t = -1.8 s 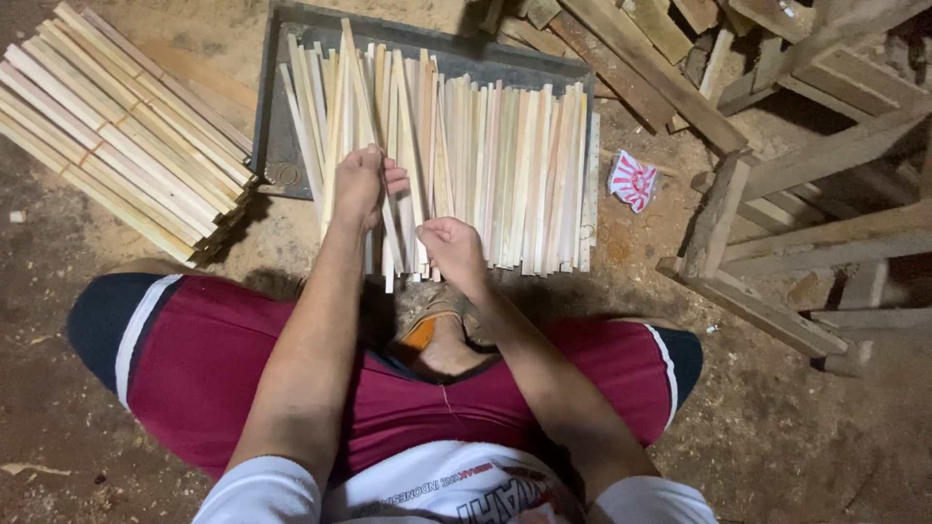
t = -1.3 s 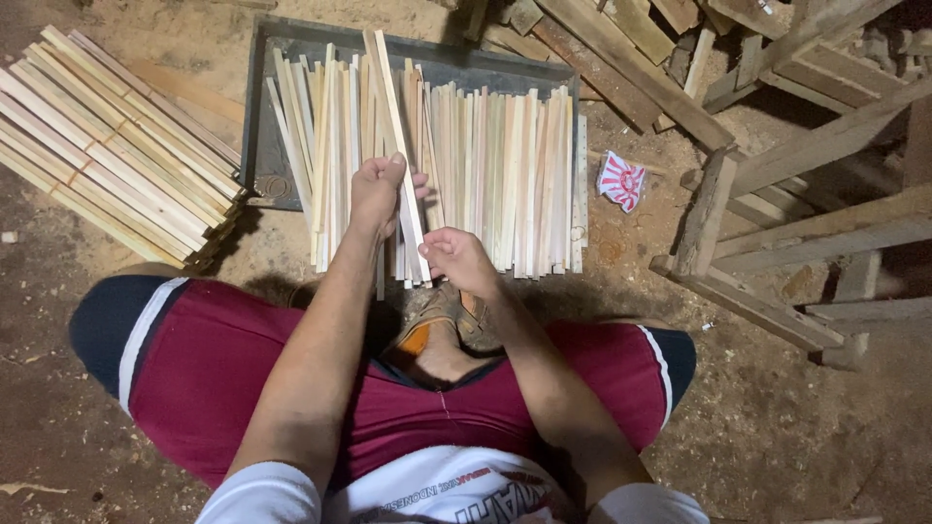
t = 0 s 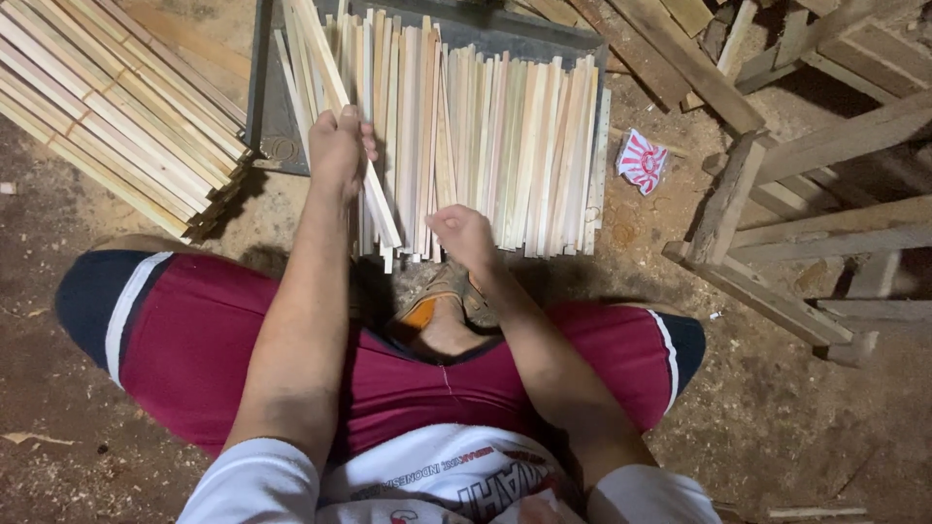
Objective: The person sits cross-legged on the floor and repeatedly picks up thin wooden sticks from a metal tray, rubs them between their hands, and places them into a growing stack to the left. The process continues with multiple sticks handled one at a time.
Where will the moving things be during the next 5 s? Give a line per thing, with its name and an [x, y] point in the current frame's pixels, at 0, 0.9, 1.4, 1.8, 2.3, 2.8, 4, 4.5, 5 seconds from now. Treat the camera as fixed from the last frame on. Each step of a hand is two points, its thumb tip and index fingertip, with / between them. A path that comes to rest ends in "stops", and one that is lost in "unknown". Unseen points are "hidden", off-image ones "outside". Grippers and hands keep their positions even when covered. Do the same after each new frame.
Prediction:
bundle of pale wooden sticks: [347, 124] [390, 132] [390, 128] [383, 117] [365, 122] [368, 121] [385, 116] [426, 66] [416, 64]
left hand: [350, 108]/[360, 116] [383, 123]/[403, 133] [384, 121]/[405, 126] [395, 116]/[403, 130] [368, 106]/[378, 117] [371, 107]/[380, 116] [391, 112]/[396, 119] [447, 26]/outside [422, 59]/[422, 57]
right hand: [429, 214]/[433, 212] [427, 216]/[436, 202] [417, 225]/[429, 208] [410, 223]/[419, 209] [404, 209]/[424, 201] [419, 205]/[433, 202] [394, 219]/[411, 183] [391, 151]/[405, 164] [405, 167]/[410, 178]

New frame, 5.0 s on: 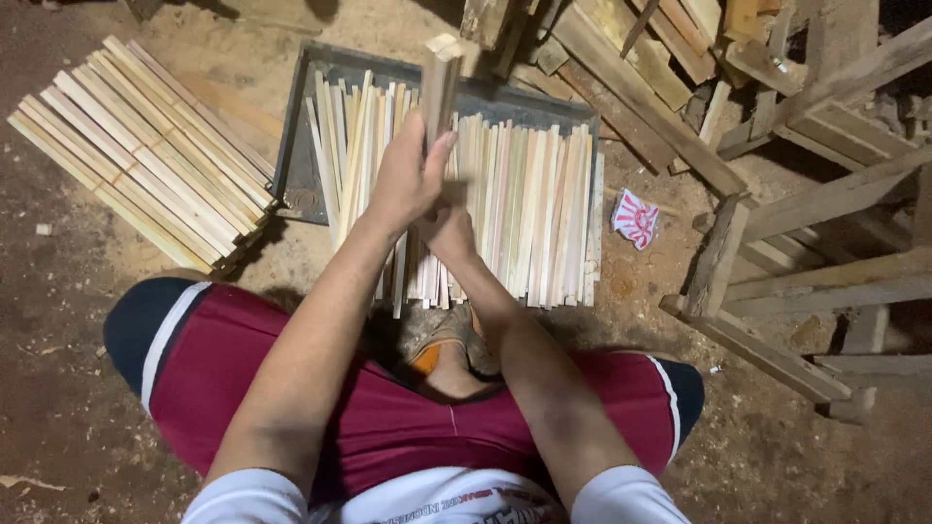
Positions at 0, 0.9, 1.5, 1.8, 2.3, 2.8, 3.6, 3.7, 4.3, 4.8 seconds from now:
bundle of pale wooden sticks: [437, 131] [487, 121] [435, 131] [406, 137] [459, 174] [493, 225] [500, 241] [505, 240] [491, 232] [492, 239]
thin orange rubber band: hidden hidden hidden hidden hidden hidden hidden hidden [536, 211] [578, 175]
left hand: [446, 129]/[445, 127] [436, 126]/[435, 97] [426, 102]/[437, 80] [401, 103]/[419, 119] [453, 132]/[456, 145] [525, 172]/[525, 184] [547, 204]/[540, 202] [555, 202]/[543, 193] [521, 205]/[519, 225] [521, 230]/[519, 240]
right hand: [420, 217]/[425, 228] [464, 132]/[466, 116] [426, 199]/[427, 197] [445, 223]/[449, 204] [468, 258]/[477, 244] [587, 236]/[589, 238] [593, 233]/[593, 233] [573, 216]/[576, 213] [550, 196]/[541, 202] [582, 179]/[577, 179]

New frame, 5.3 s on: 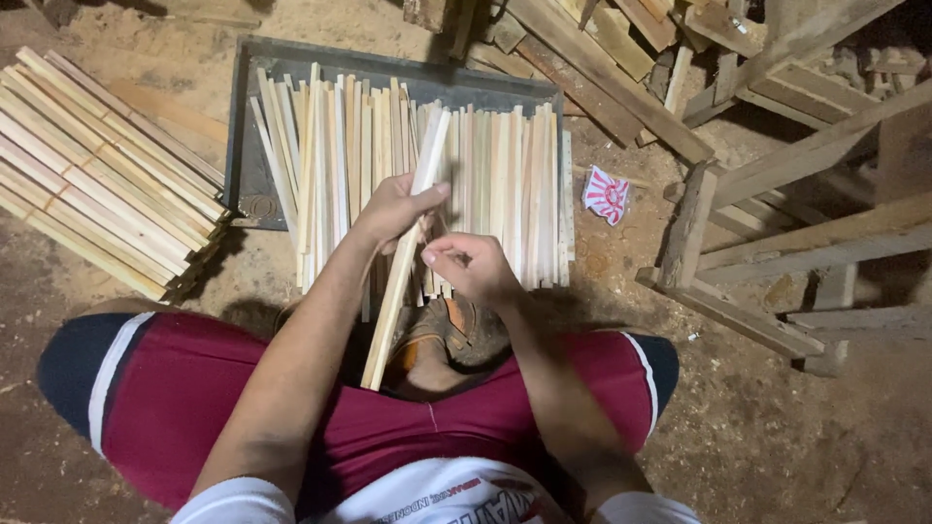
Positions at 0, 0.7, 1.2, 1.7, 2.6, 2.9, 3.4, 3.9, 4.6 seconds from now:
bundle of pale wooden sticks: [408, 242] [429, 237] [422, 222] [377, 197] [382, 156] [373, 147] [296, 152] [219, 159] [173, 119]
thin orange rubber band: [424, 233] [545, 175] [440, 197] hidden hidden [369, 148] [284, 153] [198, 160] [147, 115]
left hand: [452, 186]/[442, 194] [482, 245]/[470, 230] [462, 207]/[448, 173] [350, 101]/[366, 125] [385, 148]/[409, 183] [388, 154]/[388, 162] [307, 155]/[314, 165] [253, 190]/[242, 188] [212, 195]/[219, 191]
right hand: [429, 253]/[424, 255] [561, 159]/[540, 162] [444, 203]/[445, 189] [387, 270]/[392, 269] [393, 252]/[405, 225] [392, 248]/[401, 231] [349, 252]/[353, 229] [268, 243]/[274, 231] [214, 178]/[232, 176]

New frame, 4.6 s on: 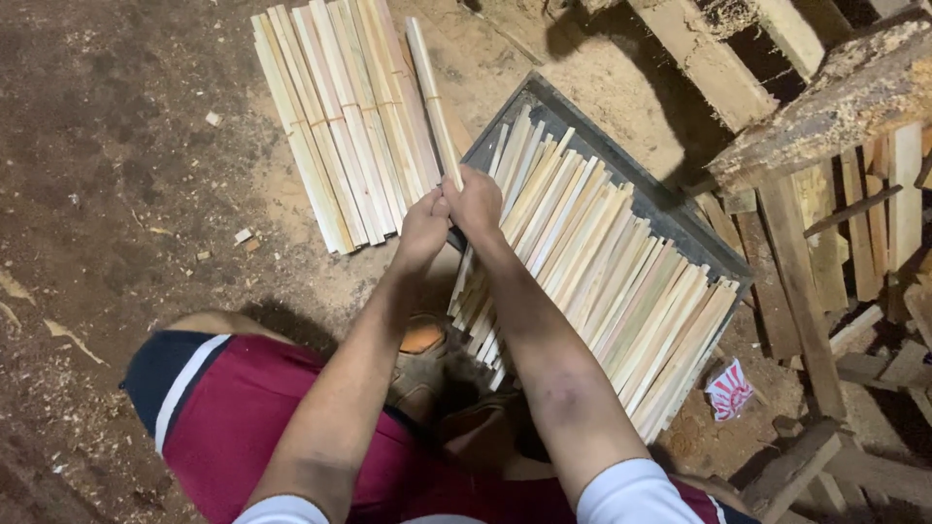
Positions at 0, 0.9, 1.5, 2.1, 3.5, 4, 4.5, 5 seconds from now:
bundle of pale wooden sticks: [433, 100] [431, 119] stops
bundle of pale and tan wooden sticks: hidden hidden hidden hidden [667, 331] [657, 354] [647, 332] [652, 329]
left hand: [441, 198]/[439, 190] [476, 186]/[472, 186] [628, 337]/[619, 315] [686, 418]/[662, 385] [678, 337]/[674, 328] [663, 354]/[669, 355] [656, 334]/[651, 336] [656, 335]/[650, 328]
right hand: [443, 179]/[453, 181] [469, 186]/[469, 179] [604, 323]/[602, 308] [645, 402]/[647, 401] [609, 403]/[616, 397] [612, 396]/[620, 398] [634, 406]/[633, 394] [617, 418]/[615, 397]

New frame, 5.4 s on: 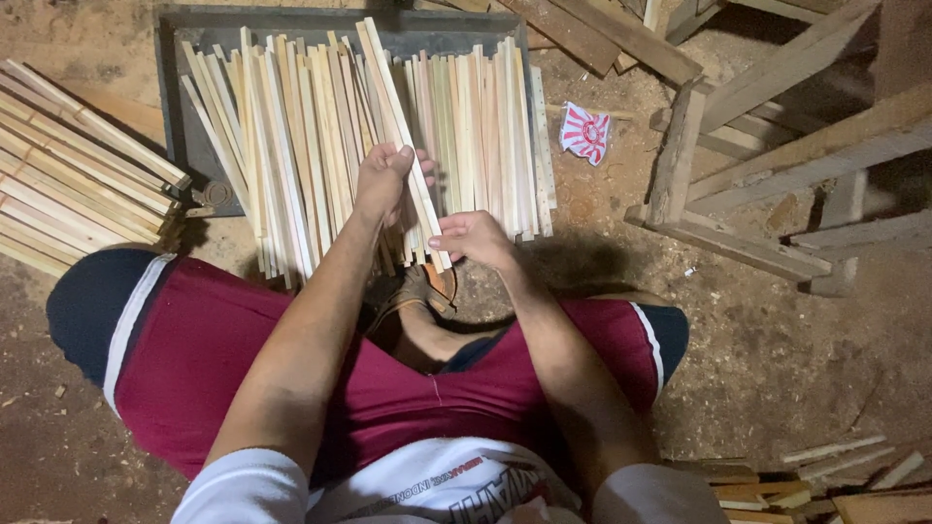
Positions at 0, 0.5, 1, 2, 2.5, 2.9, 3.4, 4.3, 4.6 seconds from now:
bundle of pale and tan wooden sticks: [405, 146] [403, 151] [407, 149] [406, 148] [408, 139] [399, 140] [383, 144] [390, 131] [396, 138]
left hand: [410, 145]/[407, 146] [409, 156]/[415, 158] [417, 152]/[421, 155] [393, 141]/[415, 147] [395, 140]/[414, 143] [408, 135]/[415, 141] [388, 137]/[397, 140] [397, 131]/[404, 133] [403, 137]/[409, 141]
right hand: [437, 244]/[440, 225] [430, 251]/[437, 235] [428, 252]/[442, 238] [452, 211]/[460, 202] [431, 220]/[437, 211] [432, 212]/[436, 208] [474, 214]/[482, 210] [418, 227]/[435, 204] [415, 237]/[421, 197]

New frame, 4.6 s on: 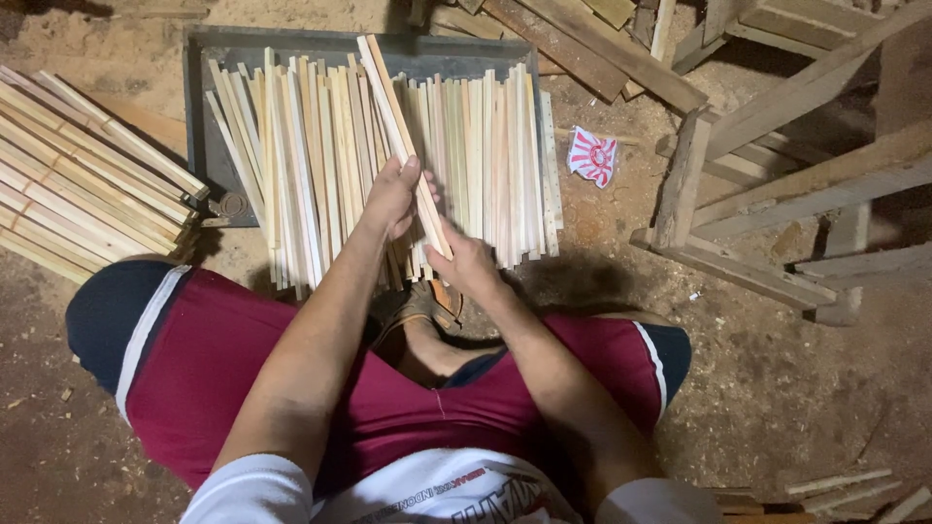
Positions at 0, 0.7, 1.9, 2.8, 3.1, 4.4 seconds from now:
bundle of pale and tan wooden sticks: [408, 157] [385, 160] [389, 152] [432, 162] [424, 131] [464, 222]
left hand: [415, 156]/[421, 160] [384, 111]/[386, 120] [378, 105]/[401, 116] [478, 150]/[448, 165] [447, 122]/[441, 131] [505, 177]/[497, 199]
right hand: [423, 253]/[430, 215] [411, 278]/[430, 266] [407, 262]/[411, 263] [403, 223]/[417, 228] [422, 240]/[444, 246] [585, 222]/[582, 223]

